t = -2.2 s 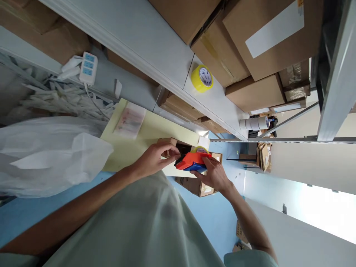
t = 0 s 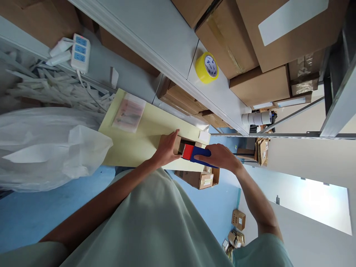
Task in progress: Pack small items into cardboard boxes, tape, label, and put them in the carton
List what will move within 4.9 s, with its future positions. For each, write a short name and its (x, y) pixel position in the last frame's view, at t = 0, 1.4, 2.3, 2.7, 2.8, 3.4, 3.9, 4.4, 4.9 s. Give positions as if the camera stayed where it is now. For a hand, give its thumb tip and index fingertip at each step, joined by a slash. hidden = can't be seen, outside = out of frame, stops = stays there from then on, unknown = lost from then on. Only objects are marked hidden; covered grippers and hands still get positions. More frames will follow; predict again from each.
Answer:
orange and blue tape dispenser: (196, 154) (202, 155) (188, 152) (198, 152) (206, 154) (198, 154) (194, 154) (205, 140) (225, 100)
small brown cardboard box: (180, 147) (187, 148) (179, 146) (179, 147) (179, 147) (180, 147) (179, 147) (175, 149) (175, 149)
left hand: (181, 154)/(178, 130) (175, 148)/(181, 131) (180, 141)/(168, 136) (179, 140)/(171, 141) (178, 140)/(171, 141) (180, 140)/(174, 144) (178, 141)/(171, 144) (192, 134)/(188, 122) (240, 122)/(247, 108)
right hand: (193, 156)/(207, 160) (200, 156)/(209, 158) (197, 153)/(198, 152) (208, 154)/(208, 152) (214, 156)/(215, 154) (205, 156)/(205, 154) (200, 158)/(199, 158) (212, 145)/(213, 146) (235, 113)/(240, 106)

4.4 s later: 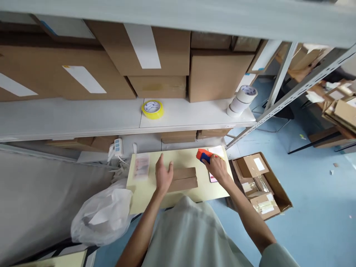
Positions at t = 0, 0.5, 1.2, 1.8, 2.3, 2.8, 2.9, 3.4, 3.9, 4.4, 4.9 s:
orange and blue tape dispenser: (205, 156) (187, 113) stops
small brown cardboard box: (181, 179) (181, 179) (179, 179) (178, 179) (181, 174) (182, 170) (181, 171) (181, 166) (183, 171) stops
left hand: (171, 161)/(164, 153) (172, 132)/(169, 116) (169, 182)/(161, 177) (166, 179)/(165, 179) (162, 180)/(164, 177) (169, 190)/(169, 187) (168, 189)/(168, 186) (166, 174)/(163, 167) (161, 181)/(164, 177) (167, 170)/(165, 176) (164, 169)/(165, 172)
right hand: (204, 159)/(211, 159) (187, 121)/(191, 111) (190, 177)/(197, 171) (195, 174)/(196, 171) (200, 173)/(198, 170) (196, 181)/(197, 180) (196, 181)/(198, 180) (195, 168)/(199, 163) (198, 174)/(198, 175) (197, 165)/(199, 171) (201, 165)/(203, 171)

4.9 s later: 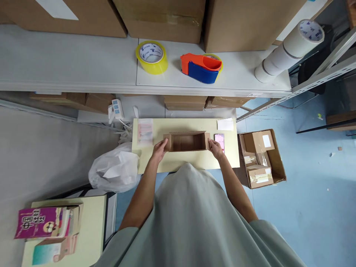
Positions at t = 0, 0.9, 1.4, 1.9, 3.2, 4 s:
pink item in a clear plastic packet: (145, 131) (145, 131) (146, 132) (144, 131) (194, 144) (187, 147)
left hand: (168, 138)/(169, 141) (142, 134)/(141, 135) (146, 135)/(138, 133) (146, 134)/(141, 132) (183, 146)/(188, 144) (164, 146)/(165, 148)
right hand: (208, 138)/(209, 143) (214, 145)/(215, 146) (212, 159)/(215, 158) (212, 153)/(213, 153) (207, 148)/(207, 143) (211, 148)/(212, 144)

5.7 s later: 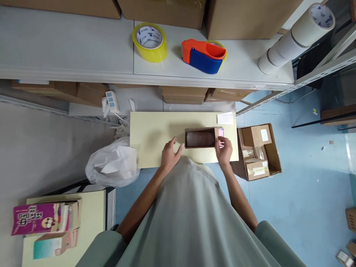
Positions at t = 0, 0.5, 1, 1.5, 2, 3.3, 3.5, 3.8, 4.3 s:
small brown cardboard box: (200, 138) (190, 143) (187, 145) stops
left hand: (184, 146)/(180, 137) (175, 139)/(173, 138) (179, 143)/(171, 139) (175, 143)/(167, 132) (178, 153)/(176, 134) (177, 150)/(183, 142) (180, 151)/(186, 142) (179, 151)/(185, 142) (174, 145)/(176, 143)
right hand: (213, 141)/(212, 139) (205, 140)/(209, 142) (198, 142)/(206, 142) (200, 141)/(204, 136) (199, 151)/(201, 133) (196, 149)/(191, 147) (191, 151)/(184, 144) (195, 150)/(189, 144) (201, 146)/(196, 142)

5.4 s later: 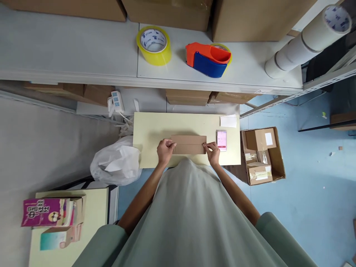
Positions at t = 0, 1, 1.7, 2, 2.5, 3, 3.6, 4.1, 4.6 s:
orange and blue tape dispenser: (209, 59) (209, 59) (205, 60) (206, 61) (183, 127) (166, 148) (184, 159) (179, 151) (184, 147)
small brown cardboard box: (188, 145) (187, 145) (185, 146) (185, 146) (185, 146) (185, 146) (184, 145) (192, 143) (194, 141)
left hand: (174, 143)/(171, 142) (174, 143)/(172, 144) (155, 82)/(161, 82) (146, 91)/(157, 88) (132, 138)/(131, 122) (131, 147)/(136, 148) (138, 148)/(148, 149) (155, 145)/(161, 147) (167, 142)/(168, 146)
right hand: (205, 144)/(203, 146) (201, 144)/(207, 148) (201, 67)/(213, 57) (199, 73)/(208, 60) (177, 140)/(180, 124) (168, 160)/(172, 143) (174, 164)/(190, 162) (169, 154)/(184, 157) (175, 149)/(188, 151)

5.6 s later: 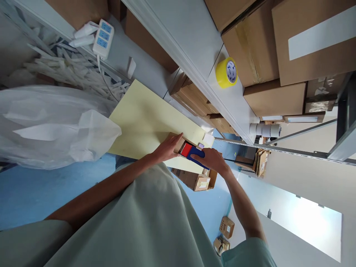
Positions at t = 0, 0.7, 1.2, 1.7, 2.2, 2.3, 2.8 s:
small brown cardboard box: (181, 146) (183, 145) (183, 145) (180, 146) (174, 146) stops
left hand: (180, 154)/(183, 133) (177, 146)/(183, 145) (179, 147)/(182, 145) (179, 149)/(182, 143) (178, 150)/(183, 142) (179, 153)/(185, 142) (183, 157)/(186, 142)
right hand: (192, 155)/(201, 158) (190, 155)/(200, 158) (192, 154)/(202, 157) (197, 156)/(203, 158) (195, 154)/(196, 150) (195, 154)/(195, 150) (196, 155)/(197, 154)

